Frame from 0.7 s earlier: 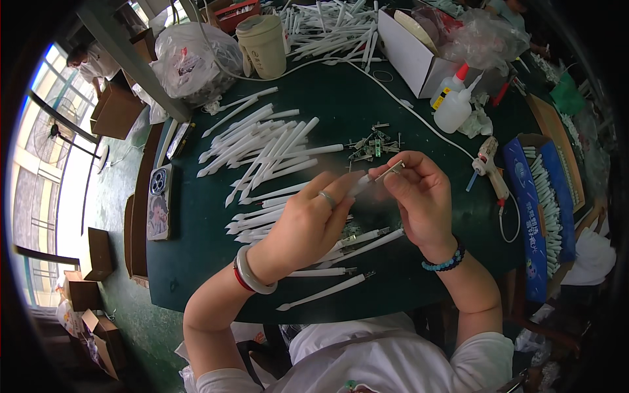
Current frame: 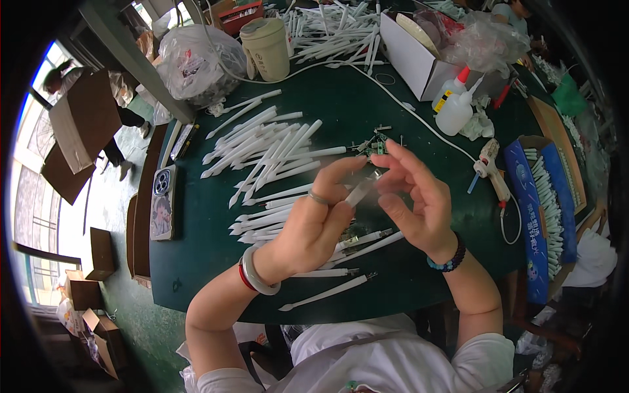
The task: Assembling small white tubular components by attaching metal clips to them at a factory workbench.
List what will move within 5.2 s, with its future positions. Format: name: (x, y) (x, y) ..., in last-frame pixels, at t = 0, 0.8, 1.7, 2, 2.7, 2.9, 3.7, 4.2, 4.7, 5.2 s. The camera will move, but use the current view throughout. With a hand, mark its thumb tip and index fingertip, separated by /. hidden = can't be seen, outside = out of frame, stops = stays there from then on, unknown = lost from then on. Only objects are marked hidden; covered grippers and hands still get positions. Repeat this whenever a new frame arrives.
white plastic tube with pointed tip: (357, 195) (300, 173) (299, 193) (299, 193) (299, 193) (299, 193) (299, 193) hidden hidden hidden
small metal clip component: (374, 176) (313, 169) (331, 189) (331, 189) (331, 189) (331, 189) (331, 189) hidden hidden hidden
white plastic tube with pointed tip: (279, 195) (279, 195) (279, 195) (279, 195) (370, 172) (388, 170) (261, 177) (265, 192) stops
bunch of white tubes with clips: (285, 226) (285, 226) (312, 259) (305, 255) (288, 255) (288, 255) (288, 255) (283, 262) (291, 275) (323, 270)
left hand: (345, 211)/(356, 165) (300, 185)/(305, 164) (301, 285)/(302, 196) (301, 280)/(290, 202) (287, 229)/(280, 203) (281, 220)/(279, 210) (262, 182)/(260, 172) (308, 255)/(291, 202) (307, 288)/(276, 210) (292, 265)/(287, 203)
right hand: (379, 198)/(388, 147) (359, 280)/(341, 224) (380, 256)/(377, 242) (377, 233)/(374, 221) (407, 146)/(402, 145) (430, 130)/(418, 130) (340, 297)/(313, 222) (333, 284)/(295, 222) (332, 266)/(300, 229) (333, 255)/(312, 222)

